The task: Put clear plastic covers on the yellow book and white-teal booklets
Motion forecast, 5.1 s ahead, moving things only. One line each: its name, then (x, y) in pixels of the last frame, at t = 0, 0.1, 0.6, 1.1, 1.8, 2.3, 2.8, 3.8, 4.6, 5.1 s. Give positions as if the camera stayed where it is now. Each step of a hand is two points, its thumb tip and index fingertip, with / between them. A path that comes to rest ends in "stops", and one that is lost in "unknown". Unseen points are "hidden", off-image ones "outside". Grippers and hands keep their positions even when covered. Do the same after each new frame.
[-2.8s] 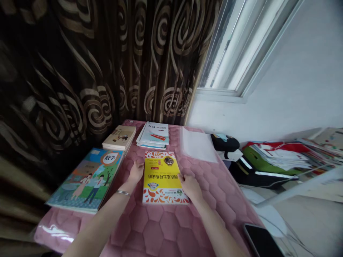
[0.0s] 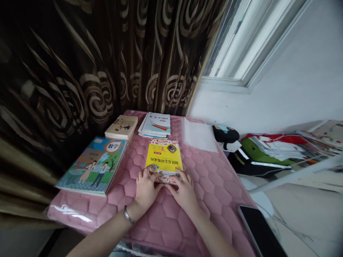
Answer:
left hand: (160, 184)/(160, 174) (158, 183)/(159, 175) (138, 175)/(140, 177) (158, 183)/(158, 176) (147, 181)/(149, 175) (139, 167)/(139, 163) (147, 185)/(144, 183) (142, 161)/(143, 160) (159, 171)/(152, 161) (144, 168)/(144, 162)
right hand: (168, 184)/(169, 179) (169, 183)/(169, 179) (183, 184)/(181, 183) (170, 185)/(173, 181) (181, 182)/(179, 181) (172, 174)/(170, 175) (178, 151)/(179, 149) (189, 165)/(187, 168) (167, 170)/(171, 167) (184, 175)/(188, 171)

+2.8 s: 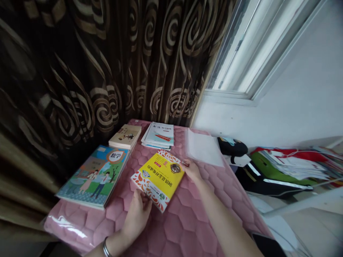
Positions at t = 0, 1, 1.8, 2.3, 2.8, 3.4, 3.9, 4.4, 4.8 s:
yellow book: (161, 176) (168, 170) stops
left hand: (148, 200)/(145, 198) (144, 172)/(145, 172) (160, 185)/(154, 173) (145, 180)/(146, 174) (141, 179)/(139, 170) (141, 178)/(138, 171) (160, 184)/(145, 167) (155, 183)/(143, 167) (145, 180)/(139, 168)
right hand: (181, 163)/(182, 162) (193, 180)/(191, 183) (169, 184)/(174, 181) (187, 191)/(192, 186) (193, 190)/(195, 186) (194, 191)/(197, 187) (177, 189)/(194, 179) (180, 187)/(194, 181) (190, 189)/(197, 185)

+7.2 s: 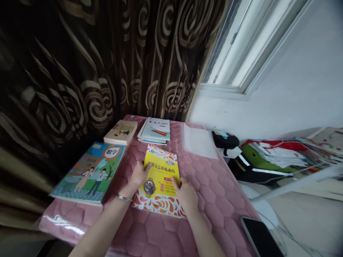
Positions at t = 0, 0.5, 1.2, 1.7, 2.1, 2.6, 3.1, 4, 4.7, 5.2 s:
yellow book: (160, 176) (159, 175) (158, 173) (164, 159) (167, 158) (165, 160) (167, 159) (102, 173) (96, 171) (97, 170)
left hand: (150, 164)/(146, 165) (148, 158)/(147, 160) (150, 163)/(150, 164) (151, 159)/(147, 153) (150, 160)/(147, 152) (145, 162)/(143, 163) (149, 163)/(147, 157) (83, 164)/(85, 165) (74, 167)/(76, 161) (74, 169)/(77, 172)
right hand: (174, 178)/(178, 184) (174, 173)/(173, 173) (173, 169)/(171, 169) (180, 167)/(181, 159) (179, 165)/(180, 161) (179, 165)/(178, 162) (179, 167)/(179, 164) (116, 171)/(121, 175) (109, 167)/(112, 170) (109, 169)/(115, 168)

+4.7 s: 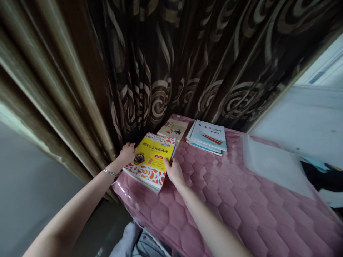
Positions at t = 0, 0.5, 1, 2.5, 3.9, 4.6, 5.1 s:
left hand: (135, 149)/(136, 145) (135, 151)/(135, 154) (135, 151)/(135, 154) unknown
right hand: (165, 158)/(166, 161) (165, 160)/(168, 160) (167, 160)/(166, 159) (166, 161)/(167, 158) (231, 195)/(223, 186) (265, 171)/(263, 165) (257, 164)/(253, 160)

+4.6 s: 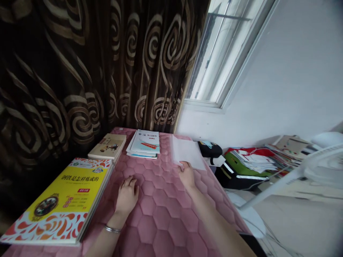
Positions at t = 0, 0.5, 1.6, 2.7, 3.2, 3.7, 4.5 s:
clear plastic book cover: (187, 153) (188, 153) (175, 218) (176, 221) (162, 215) (160, 211) (165, 208)
left hand: (136, 185)/(137, 180) (136, 186)/(138, 180) (139, 186)/(138, 180) (160, 189)/(161, 189) (143, 191)/(137, 188) (119, 184)/(119, 182) (139, 193)/(142, 185)
right hand: (179, 166)/(179, 161) (177, 161)/(176, 158) (174, 196)/(169, 192) (164, 203)/(159, 192) (186, 191)/(191, 188) (200, 186)/(198, 185) (201, 192)/(202, 186)

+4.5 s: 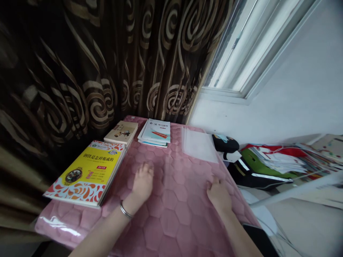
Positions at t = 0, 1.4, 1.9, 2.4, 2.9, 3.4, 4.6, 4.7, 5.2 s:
white-teal calligraphy booklet: (156, 131) (156, 131) (157, 133) (157, 135) (185, 172) (194, 192) (195, 194) stops
left hand: (149, 175)/(152, 169) (157, 188)/(158, 174) (158, 187)/(158, 175) (158, 188)/(157, 175) (155, 186)/(157, 175) (160, 196)/(163, 186) (172, 232)/(171, 208) stops
right hand: (210, 182)/(211, 176) (168, 138)/(169, 140) unknown

